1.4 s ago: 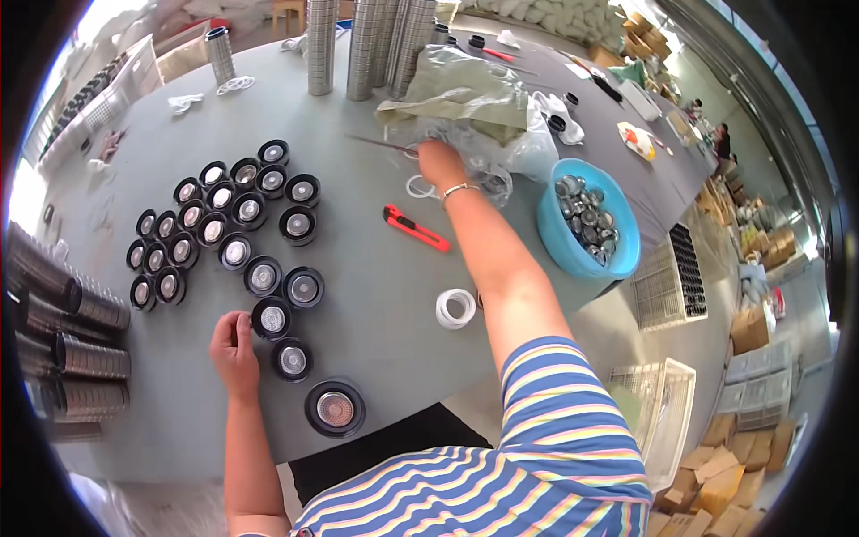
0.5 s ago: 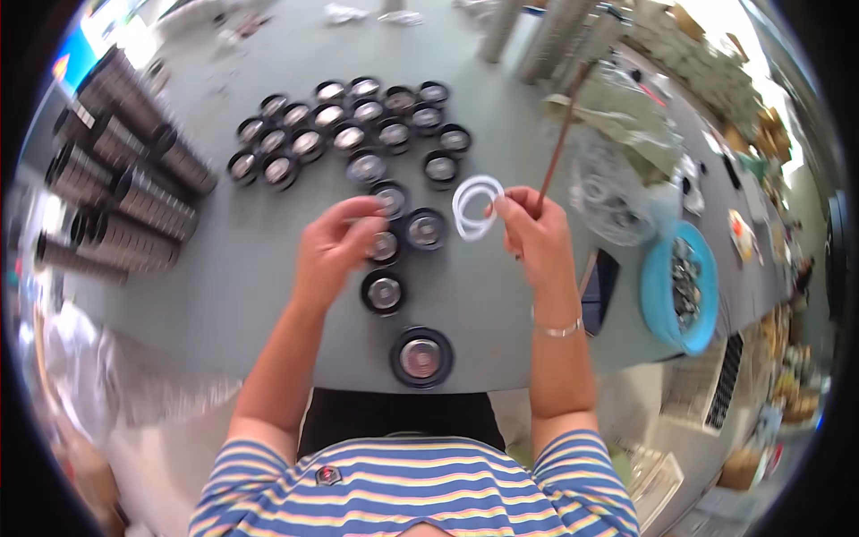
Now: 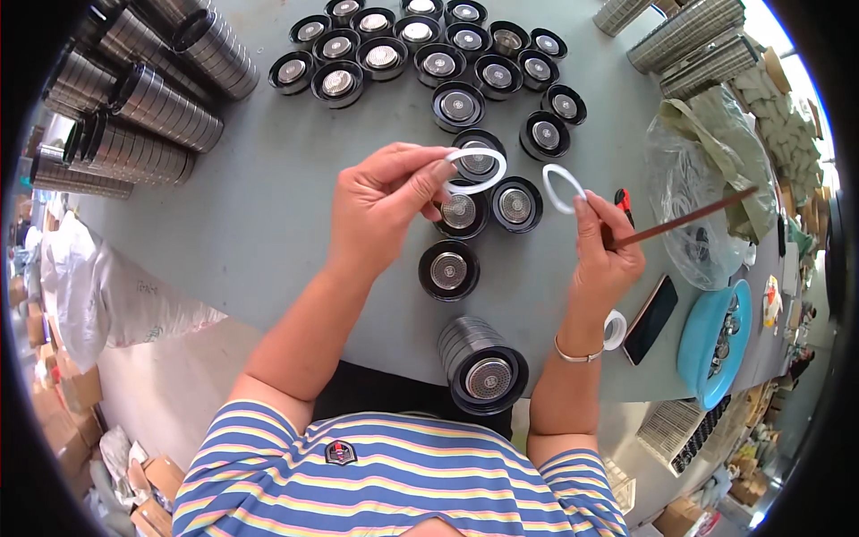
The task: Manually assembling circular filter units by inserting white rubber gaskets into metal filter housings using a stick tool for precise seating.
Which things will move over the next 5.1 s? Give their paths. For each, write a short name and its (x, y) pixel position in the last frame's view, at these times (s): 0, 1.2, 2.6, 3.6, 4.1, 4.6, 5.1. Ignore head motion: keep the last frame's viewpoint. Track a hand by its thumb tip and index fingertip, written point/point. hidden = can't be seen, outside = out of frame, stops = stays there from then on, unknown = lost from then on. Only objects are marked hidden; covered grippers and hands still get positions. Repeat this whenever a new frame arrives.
long brown wooden stick: (678, 222) (581, 168) (588, 265) (579, 219) (571, 234) (619, 235) (549, 259)
white rubber gasket ring: (564, 189) (461, 272) hidden hidden hidden hidden hidden
tall stack of filter housings: (481, 365) (481, 365) (481, 365) (481, 365) (481, 365) (481, 365) (339, 266)
black round filter housing: (448, 270) (448, 270) (440, 270) (434, 270) (439, 274) (501, 397) (335, 267)
left hand: (442, 167)/(453, 156) (450, 245)/(450, 244) (443, 304)/(440, 258) (454, 295)/(431, 226) (443, 294)/(429, 228) (484, 410)/(504, 337) (379, 293)/(353, 250)
right hand: (573, 205)/(583, 195) (501, 248)/(502, 246) (500, 257)/(491, 248) (461, 243)/(464, 240) (493, 241)/(480, 238) (532, 219)/(524, 213) (491, 211)/(487, 196)

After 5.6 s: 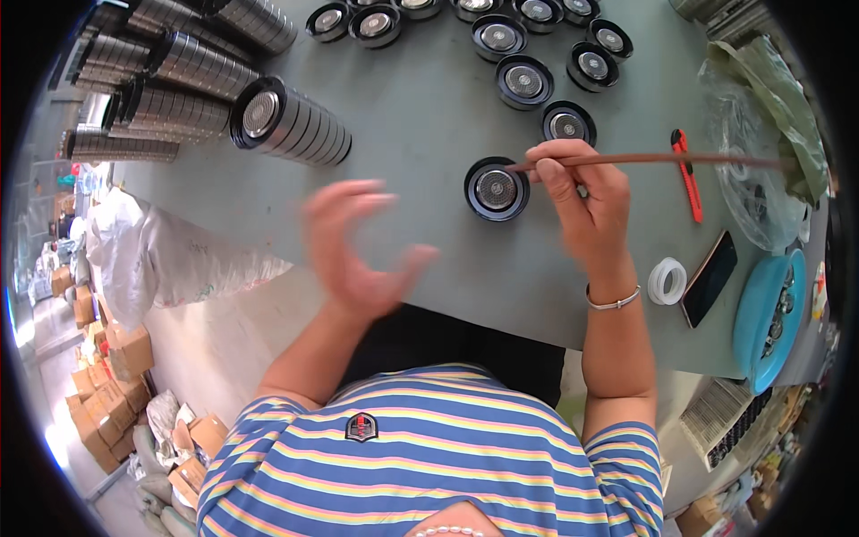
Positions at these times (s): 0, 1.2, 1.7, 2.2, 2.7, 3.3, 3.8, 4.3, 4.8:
long brown wooden stick: (647, 158) (645, 149) (659, 156) (683, 162) (656, 186) (607, 135) (644, 148) (632, 152) (639, 164)
black round filter housing: (497, 189) (503, 192) (492, 198) (246, 103) stops
black round filter housing: (568, 128) (568, 128) (568, 128) (582, 134) (513, 204) (514, 208) (518, 208) (518, 210) (519, 230)
left hand: (417, 238)/(356, 188) (510, 222)/(489, 148) (501, 224)/(475, 150) (292, 114)/(234, 86) (512, 242)/(505, 181) (513, 241)/(506, 181) (519, 242)/(505, 165) (519, 244)/(507, 172) (514, 260)/(522, 188)
right hand: (539, 161)/(536, 158) (516, 163)/(524, 161) (606, 137)/(587, 130) (623, 114)/(612, 105) (546, 173)/(548, 177) (515, 214)/(520, 210) (535, 176)/(542, 177) (540, 190)/(536, 195) (555, 199)/(561, 203)

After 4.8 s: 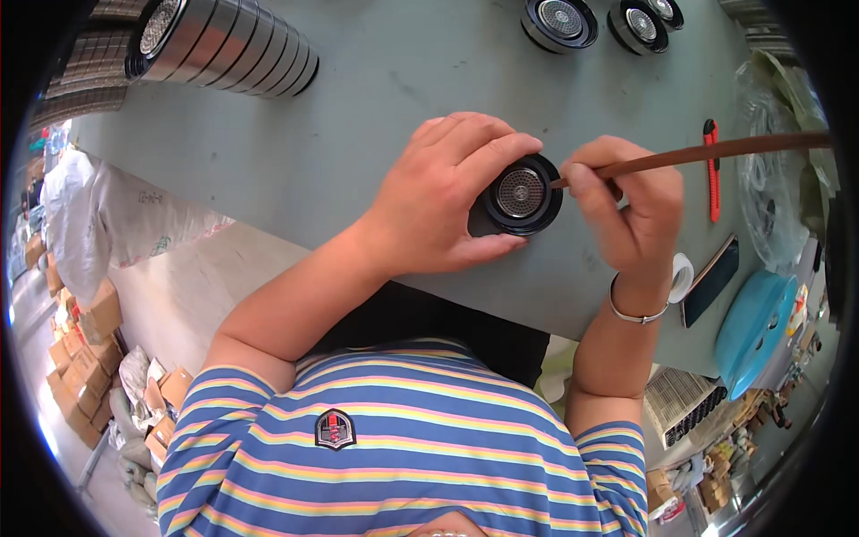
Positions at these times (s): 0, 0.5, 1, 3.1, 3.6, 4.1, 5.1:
long brown wooden stick: (695, 153) (679, 175) (716, 152) (670, 98) (720, 139) (711, 33) (633, 136)
black round filter housing: (521, 193) (514, 195) (184, 6) (174, 17) hidden hidden hidden
black round filter housing: (560, 20) (560, 20) (560, 20) (529, 166) (134, 2) (109, 18) (109, 18)
black round filter housing: outside outside outside outside outside outside (508, 165)
left hand: (513, 232)/(537, 145) (508, 228)/(528, 142) (200, 17)/outside (524, 204)/(522, 106) unknown
right hand: (582, 168)/(588, 174) (558, 172)/(547, 166) (637, 119)/(609, 119) (568, 145)/(562, 155) (655, 114)/(626, 121) (678, 38)/(675, 33) (672, 239)/(675, 221)

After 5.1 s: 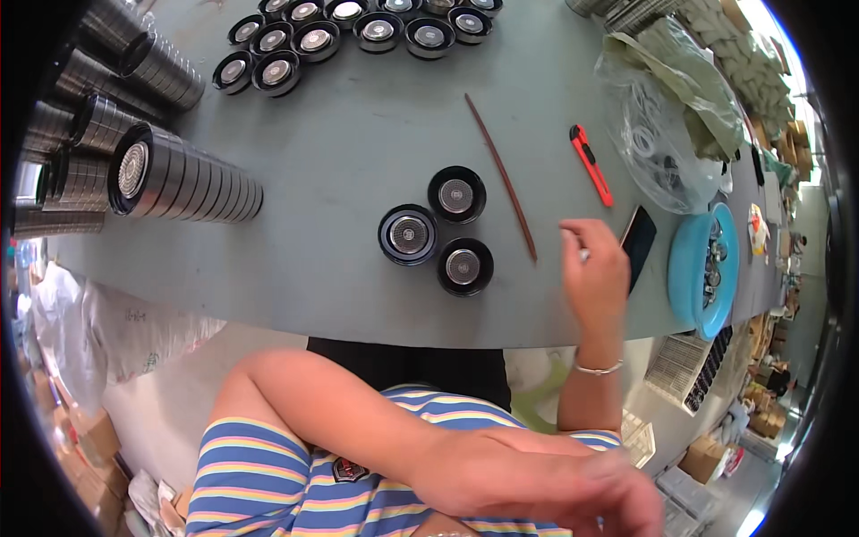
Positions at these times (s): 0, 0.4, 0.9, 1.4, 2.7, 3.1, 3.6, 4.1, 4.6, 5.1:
bunch of white rubber gaskets: (585, 254) (588, 272) (529, 339) (475, 345) (430, 311) (403, 293) (394, 101) (372, 109) (369, 96) (387, 142)
black round filter housing: outside outside outside outside outside outside outside (434, 6) (418, 64) (546, 295)
black round filter housing: (429, 38) (429, 38) (429, 38) (429, 38) (429, 38) (429, 38) (429, 38) (429, 38) (417, 114) (406, 108)
black round filter housing: (468, 24) (468, 24) (468, 24) (468, 24) (468, 24) (468, 24) (468, 24) (468, 24) (467, 92) (457, 85)
black round filter housing: outside outside outside outside outside outside outside (471, 1) (453, 44) (457, 47)
white rubber gasket ring: hidden hidden hidden hidden (449, 321) (485, 183) (461, 200) stops
left hand: (680, 428)/outside (683, 454)/outside (512, 381)/(505, 315) (471, 353)/(480, 341) (421, 316)/(423, 300) (389, 294)/(399, 287) (385, 100)/(395, 92) (360, 98)/(370, 97) (362, 89)/(369, 86) (344, 139)/(378, 129)
right hand: (572, 239)/(570, 225) (600, 262)/(603, 248) (542, 331)/(547, 314) (513, 342)/(515, 333) (469, 308)/(470, 298) (507, 174)/(508, 170) (498, 86)/(494, 87) (440, 10)/outside (432, 59)/(443, 39) (551, 289)/(560, 293)

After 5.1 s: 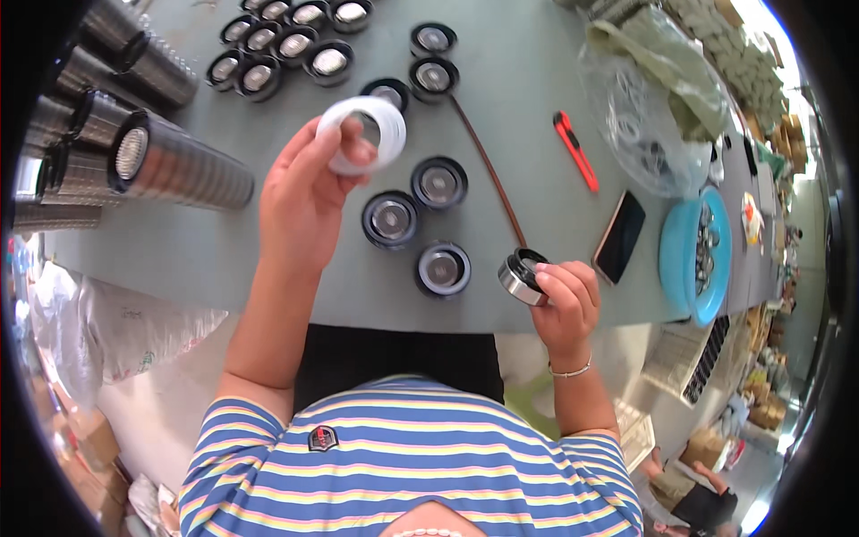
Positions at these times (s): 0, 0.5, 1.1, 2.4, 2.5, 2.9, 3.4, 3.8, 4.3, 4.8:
bunch of white rubber gaskets: (362, 134) (441, 338) (468, 351) (460, 358) (456, 357) (463, 360) stops
black round filter housing: (526, 277) (512, 301) (513, 298) (515, 280) (496, 284) (497, 291) (496, 295) (493, 288) (493, 292) (512, 271)
left hand: (320, 131)/(353, 122) (421, 334)/(438, 335) (464, 345)/(473, 345) (462, 351)/(470, 356) (458, 350)/(465, 356) (465, 353)/(473, 357) stops
right hand: (533, 273)/(540, 275) (516, 294)/(529, 274) (509, 334)/(516, 316) (512, 310)/(525, 291) (498, 312)/(502, 299) (505, 305)/(510, 294) (492, 318)/(499, 304) (495, 310)/(496, 303) (493, 324)/(504, 315) (552, 253)/(546, 255)

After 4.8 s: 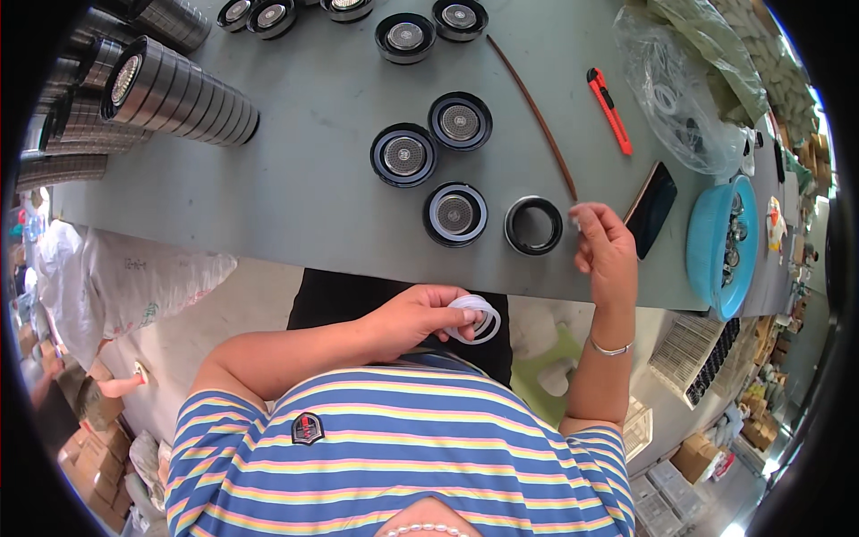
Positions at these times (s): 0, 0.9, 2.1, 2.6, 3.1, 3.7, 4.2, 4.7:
bunch of white rubber gaskets: (472, 320) (472, 316) (453, 299) (444, 295) (367, 15) (379, 36) (352, 32) (359, 29)
black round filter housing: (533, 226) (543, 190) (480, 270) stops
white rubber gasket ring: hidden hidden (485, 310) (502, 260) hidden hidden hidden hidden
white rubber gasket ring: hidden hidden hidden hidden hidden (406, 41) (424, 19) (426, 3)
left hand: (475, 312)/(482, 321) (476, 309)/(482, 319) (465, 300)/(464, 297) (452, 291)/(456, 292) (337, 2)/(369, 5) (379, 29)/(381, 24) (358, 21)/(363, 25) (345, 20)/(365, 20)
right hand: (579, 211)/(572, 213) (539, 215)/(545, 198) (512, 303)/(514, 297) (530, 239)/(541, 233) (508, 10)/outside (414, 36)/(414, 27) outside (459, 0)/(467, 2)

